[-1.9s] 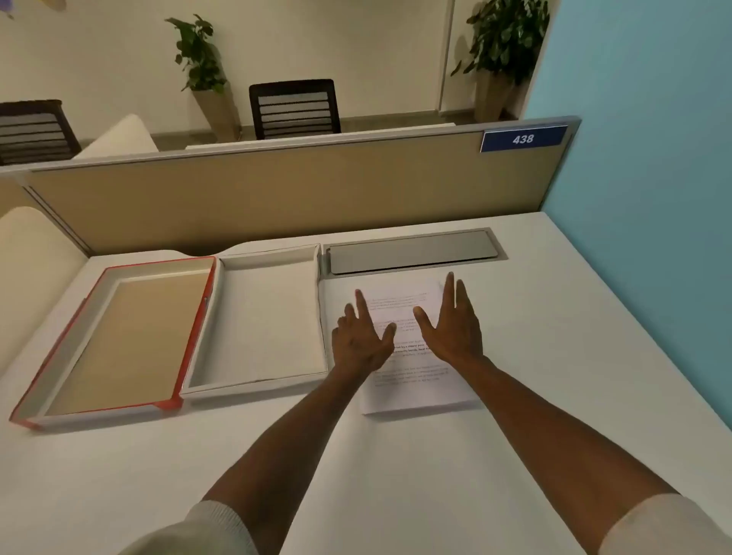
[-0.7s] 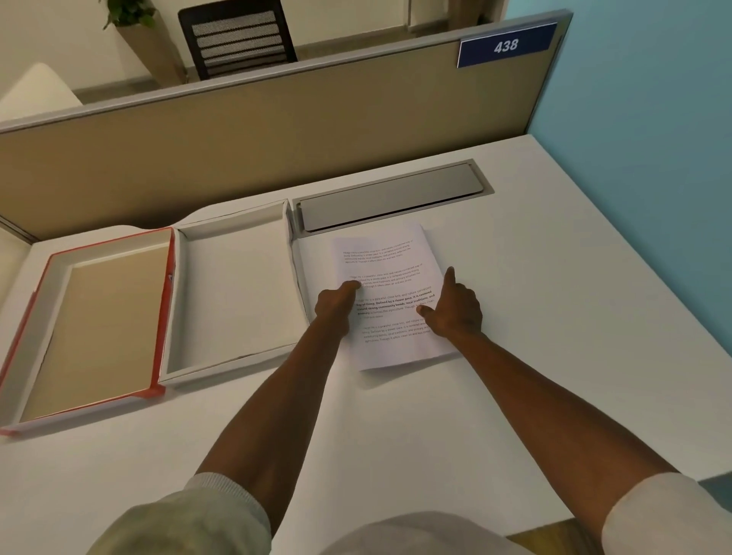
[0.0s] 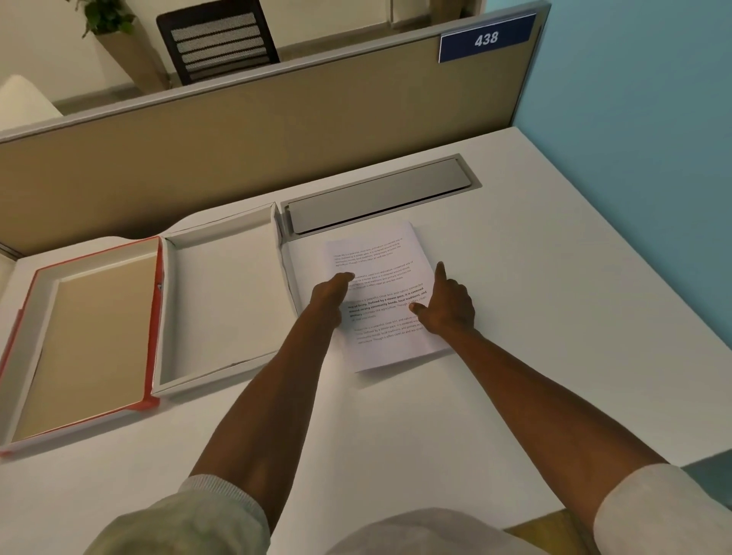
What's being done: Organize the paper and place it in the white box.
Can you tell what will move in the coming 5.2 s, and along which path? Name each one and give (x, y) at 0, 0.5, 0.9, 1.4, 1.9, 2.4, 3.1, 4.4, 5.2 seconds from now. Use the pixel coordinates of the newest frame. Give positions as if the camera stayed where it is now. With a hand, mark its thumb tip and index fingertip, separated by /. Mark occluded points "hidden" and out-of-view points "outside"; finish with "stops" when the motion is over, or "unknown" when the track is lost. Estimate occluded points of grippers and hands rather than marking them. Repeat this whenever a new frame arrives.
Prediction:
stack of printed white paper: (384, 296) (381, 294) (385, 291) (387, 272) (387, 281) (398, 290) (391, 292) (208, 296) (205, 280)
left hand: (351, 277)/(339, 289) (353, 264)/(339, 278) (356, 269)/(352, 267) (350, 265)/(341, 251) (346, 280)/(334, 263) (353, 288)/(336, 268) (342, 308)/(336, 281) (171, 288)/(168, 275) (185, 286)/(178, 278)
right hand: (407, 305)/(442, 264) (408, 304)/(442, 267) (414, 288)/(451, 266) (431, 242)/(437, 246) (431, 265)/(432, 255) (434, 277)/(440, 257) (426, 289)/(440, 264) (254, 277)/(268, 280) (240, 264)/(263, 263)

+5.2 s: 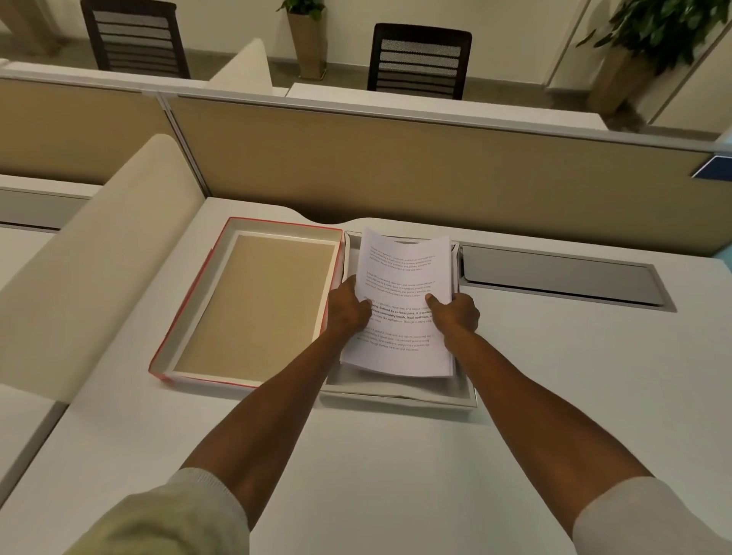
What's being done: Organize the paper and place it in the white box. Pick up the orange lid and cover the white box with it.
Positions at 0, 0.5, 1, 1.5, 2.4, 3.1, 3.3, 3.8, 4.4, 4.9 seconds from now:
stack of printed white paper: (401, 303) (400, 307) (396, 309) (396, 310) (379, 330) stops
orange box lid: (258, 303) (258, 303) (258, 303) (258, 303) (258, 303) (254, 294) (259, 279) (293, 274) (327, 270) (379, 281)
left hand: (375, 298)/(366, 285) (378, 305)/(366, 275) (380, 299)/(360, 278) (380, 326)/(374, 305) (235, 352)/(205, 330) (166, 342)/(150, 321) (182, 327)/(159, 298) (244, 323)/(214, 287) (269, 329)/(273, 325) (329, 351)/(310, 337)
right hand: (428, 296)/(442, 302) (422, 317)/(451, 294) (412, 323)/(440, 294) (397, 344)/(413, 320) (296, 403)/(303, 360) (287, 384)/(310, 351) (285, 330)/(304, 316) (260, 233)/(267, 254) (330, 240)/(329, 242) (443, 280)/(442, 281)

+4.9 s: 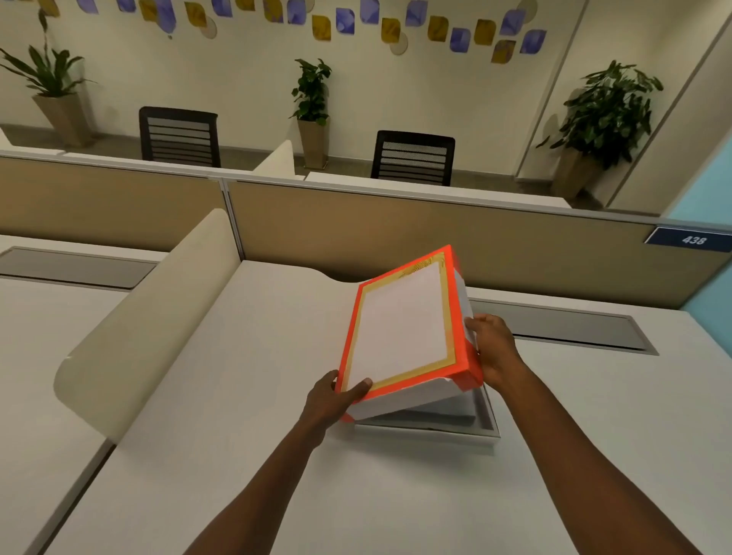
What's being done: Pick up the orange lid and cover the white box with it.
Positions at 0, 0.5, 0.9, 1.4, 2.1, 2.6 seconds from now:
orange box lid: (403, 326) (422, 344) (424, 349) (422, 352) (421, 357) (419, 360)
left hand: (372, 379)/(346, 374) (396, 396)/(363, 365) (400, 402)/(373, 367) (398, 405)/(374, 371) (374, 397)/(351, 387) (373, 400)/(354, 380)
right hand: (464, 317)/(461, 319) (480, 373)/(478, 367) (484, 382)/(479, 380) (485, 388)/(492, 373) (485, 406)/(495, 403) (481, 409)/(492, 390)

